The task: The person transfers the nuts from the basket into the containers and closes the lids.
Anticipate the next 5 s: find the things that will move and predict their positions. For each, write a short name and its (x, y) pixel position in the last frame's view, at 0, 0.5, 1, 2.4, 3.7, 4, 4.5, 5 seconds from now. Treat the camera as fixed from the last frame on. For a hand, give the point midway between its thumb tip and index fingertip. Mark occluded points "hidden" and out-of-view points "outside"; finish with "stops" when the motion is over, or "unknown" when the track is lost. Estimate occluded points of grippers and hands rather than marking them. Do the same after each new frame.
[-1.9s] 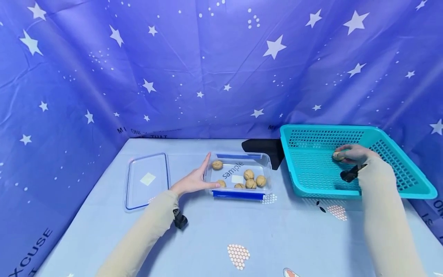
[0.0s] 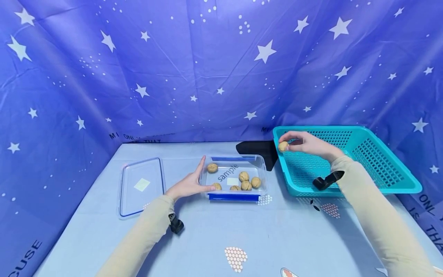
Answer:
walnut: (283, 147) (262, 160) (245, 174) hidden (225, 173) stops
right hand: (286, 145) (264, 161) (246, 174) (218, 182) (170, 172) (164, 177) (167, 173) (170, 175)

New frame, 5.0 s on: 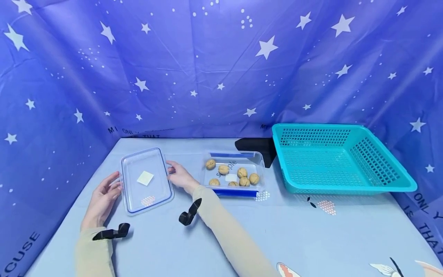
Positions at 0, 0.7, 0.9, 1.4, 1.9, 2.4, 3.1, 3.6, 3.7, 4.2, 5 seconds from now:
clear plastic lid with blue seal: (146, 179) (164, 163) (176, 159) (197, 145) (205, 133) (216, 152) (222, 162) (222, 174) (222, 175) (223, 175) (222, 153)
left hand: (122, 179) (139, 163) (152, 159) (170, 144) (178, 141) (190, 151) (198, 160) (199, 145) (201, 147) (202, 150) (194, 148)
right hand: (169, 171) (189, 155) (202, 152) (225, 142) (237, 135) (241, 142) (243, 150) (240, 157) (240, 158) (243, 156) (259, 152)

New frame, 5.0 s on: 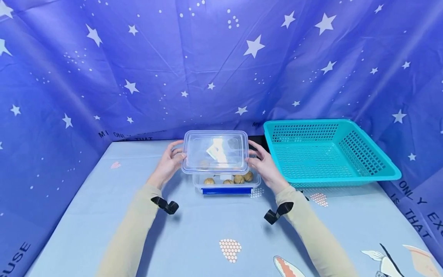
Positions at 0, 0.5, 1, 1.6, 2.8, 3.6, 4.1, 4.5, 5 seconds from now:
clear plastic lid with blue seal: (215, 152) (223, 160) (226, 163) stops
left hand: (187, 148) (196, 157) (199, 161) (199, 165) (205, 151) stops
right hand: (251, 150) (257, 156) (258, 160) (259, 163) (248, 149) (247, 148) (242, 150) stops

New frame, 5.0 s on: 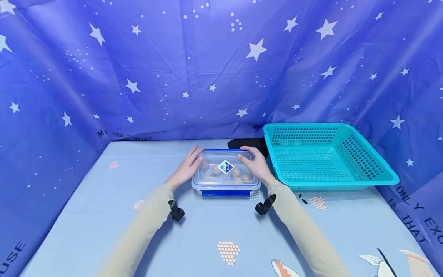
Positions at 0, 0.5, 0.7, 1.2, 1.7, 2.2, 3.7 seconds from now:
left hand: (206, 152) (209, 176) (211, 184) (211, 185) (212, 182) stops
right hand: (242, 152) (242, 152) (243, 152) (243, 152) (244, 153) (243, 173) (245, 176)

